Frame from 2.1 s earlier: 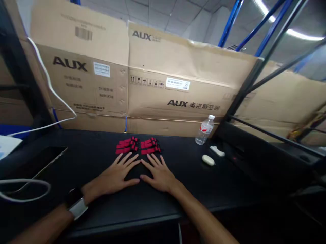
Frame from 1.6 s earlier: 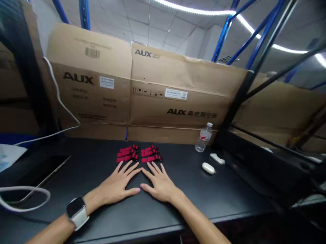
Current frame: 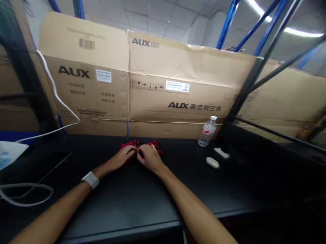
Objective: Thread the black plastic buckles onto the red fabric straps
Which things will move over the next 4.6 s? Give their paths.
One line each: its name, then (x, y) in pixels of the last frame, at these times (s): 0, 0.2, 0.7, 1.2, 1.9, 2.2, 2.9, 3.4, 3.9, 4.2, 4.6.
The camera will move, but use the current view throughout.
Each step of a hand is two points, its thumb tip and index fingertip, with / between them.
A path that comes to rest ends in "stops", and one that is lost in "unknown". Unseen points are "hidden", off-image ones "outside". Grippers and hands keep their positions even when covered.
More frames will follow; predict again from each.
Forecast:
red fabric strap: (135, 152) (130, 159) (129, 157) (133, 153) (136, 160) (142, 159) (137, 160) (137, 161) (134, 164) (127, 170) (138, 153)
black plastic loop buckle: hidden hidden hidden hidden hidden (147, 166) (148, 178) (156, 167) (170, 172) stops
left hand: (135, 151)/(138, 151) (135, 149)/(138, 151) (135, 148)/(136, 153) (135, 147)/(136, 153) (134, 144)/(133, 149) (133, 144)/(132, 148) (131, 143)/(131, 147) (133, 145)/(132, 148) (133, 147)/(135, 145) (138, 156)/(139, 148) (134, 153)/(130, 153)
right hand: (138, 154)/(138, 153) (136, 155)/(136, 152) (136, 157)/(136, 155) (136, 158)/(136, 156) (143, 159)/(141, 156) (154, 168)/(151, 165) (153, 177)/(150, 174) (156, 167)/(157, 163) (158, 158)/(156, 157) (136, 162)/(136, 153) (149, 159)/(149, 152)

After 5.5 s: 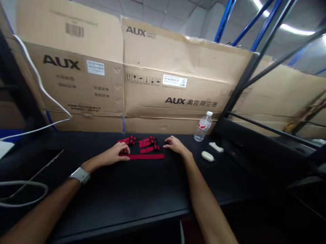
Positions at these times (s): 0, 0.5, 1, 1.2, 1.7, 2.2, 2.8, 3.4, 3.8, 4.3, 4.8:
red fabric strap: (148, 150) (148, 150) (145, 149) (143, 152) (128, 159) (130, 158) (132, 149) (133, 145) (134, 148) (141, 144) (142, 149)
black plastic loop buckle: hidden hidden hidden hidden hidden hidden hidden hidden hidden (157, 149) (165, 154)
left hand: (130, 158)/(129, 155) (131, 158)/(129, 155) (131, 157)/(130, 155) (131, 158)/(130, 155) (136, 148)/(139, 148) (136, 144)/(137, 147) (135, 142)/(135, 148) (133, 140)/(133, 147) (126, 137)/(128, 141) (127, 138)/(128, 144) (130, 140)/(130, 145)
right hand: (164, 146)/(164, 142) (154, 152)/(154, 147) (153, 149)/(149, 149) (153, 149)/(148, 148) (138, 151)/(135, 147) (137, 147)/(136, 146) (135, 149)/(135, 147) (136, 149)/(135, 147) (139, 152)/(137, 152) (160, 152)/(157, 151) (170, 153)/(165, 152)

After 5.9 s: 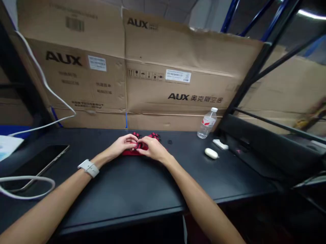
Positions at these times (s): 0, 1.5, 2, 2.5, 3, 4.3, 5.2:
red fabric strap: (138, 146) (145, 144) stops
red fabric strap: (149, 141) (149, 141) (148, 143) (138, 153) (139, 151) (138, 144) (143, 143)
black plastic slider buckle: (140, 144) hidden hidden (173, 142) stops
left hand: (137, 145)/(137, 141) (134, 150)/(134, 148) (134, 150)/(134, 148) (144, 142)/(146, 140) (141, 142)/(145, 143) (140, 139)/(142, 144) (132, 136)/(133, 140)
right hand: (138, 150)/(137, 144) (170, 139)/(168, 136) (156, 142)/(155, 140) (145, 143)/(141, 140) (144, 146)/(142, 145) (145, 148)/(141, 149) (159, 147)/(154, 145)

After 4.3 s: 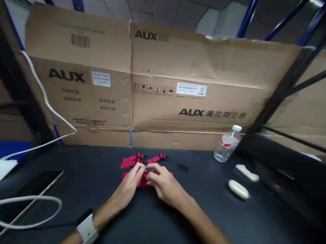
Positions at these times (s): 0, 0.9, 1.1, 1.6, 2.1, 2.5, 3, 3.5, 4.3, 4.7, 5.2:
red fabric strap: (144, 178) (149, 185) (153, 190) (148, 199) (145, 203) (143, 200) (145, 192) (151, 193) (151, 199) stops
red fabric strap: (155, 159) (155, 159) (155, 159) (155, 159) (155, 159) (155, 159) (155, 159) (155, 159) (155, 159) (165, 165) (148, 189)
black plastic loop buckle: hidden (164, 181) (182, 177) (182, 183) (184, 190) stops
black plastic slider buckle: hidden hidden hidden (141, 179) (147, 180) (149, 177) (162, 172) (191, 165) hidden hidden (192, 177)
left hand: (146, 170)/(148, 175) (136, 164)/(138, 168) (138, 167)/(139, 171) (141, 177)/(144, 173) (144, 179)/(146, 169) (140, 170)/(139, 170) (130, 171)/(129, 172) (131, 171)/(130, 173) (133, 174)/(132, 172) (136, 170)/(136, 168) (147, 173)/(149, 172)
right hand: (151, 182)/(147, 183) (169, 180)/(164, 176) (184, 179)/(182, 177) (189, 180)/(181, 179) (146, 189)/(144, 176) (150, 181)/(146, 170) (161, 178)/(158, 170) (191, 169)/(188, 163) (166, 163)/(164, 159) (169, 159)/(167, 156) (149, 177)/(145, 176)

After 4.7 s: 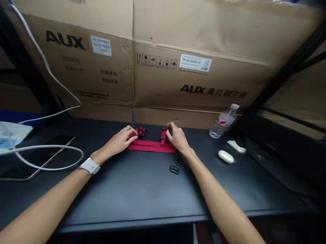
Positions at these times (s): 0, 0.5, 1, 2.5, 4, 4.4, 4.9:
red fabric strap: (164, 136) (149, 151) (144, 144) (152, 144) (147, 142) (150, 144) (154, 143)
black plastic loop buckle: hidden hidden hidden (185, 148) hidden (187, 159) (187, 159)
black plastic slider buckle: hidden hidden hidden hidden (151, 142) (165, 144) (184, 139)
left hand: (138, 137)/(138, 137) (147, 138)/(149, 139) (144, 137)/(146, 139) (142, 139)/(141, 141) (142, 141)/(141, 141) (138, 145)/(135, 146) (136, 145)/(135, 147)
right hand: (167, 132)/(165, 129) (149, 142)/(146, 141) (150, 143)/(148, 144) (188, 151)/(186, 148) (151, 148)/(150, 140) (164, 150)/(163, 144) (183, 142)/(182, 138)

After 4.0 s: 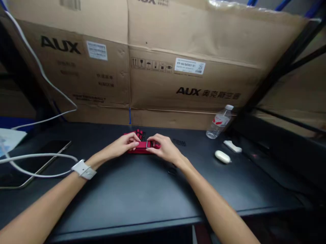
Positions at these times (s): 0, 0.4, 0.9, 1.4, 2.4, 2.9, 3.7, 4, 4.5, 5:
red fabric strap: (143, 144) (146, 146) (150, 145) (142, 147) stops
red fabric strap: hidden (131, 136) (131, 136) (131, 136) (136, 136) (144, 141) (143, 144) (143, 139) (145, 137) (148, 141)
black plastic slider buckle: (149, 144) (162, 146) (181, 140) hidden hidden hidden hidden hidden hidden hidden
black plastic loop buckle: hidden hidden hidden hidden hidden hidden hidden hidden (151, 140) (175, 142)
left hand: (140, 143)/(138, 144) (135, 148)/(132, 149) (134, 148)/(132, 149) (136, 153)/(137, 144) (138, 139)/(139, 135) (147, 137)/(147, 134) (147, 137)/(148, 141) (144, 134)/(145, 139) (138, 131)/(140, 135) (136, 134)/(138, 136)
right hand: (149, 150)/(147, 142) (162, 152)/(161, 145) (181, 144)/(179, 139) (170, 141)/(170, 138) (155, 153)/(152, 148) (148, 143)/(146, 137) (149, 144)/(147, 142) (149, 144)/(147, 143) (153, 143)/(149, 144) (175, 144)/(173, 143)

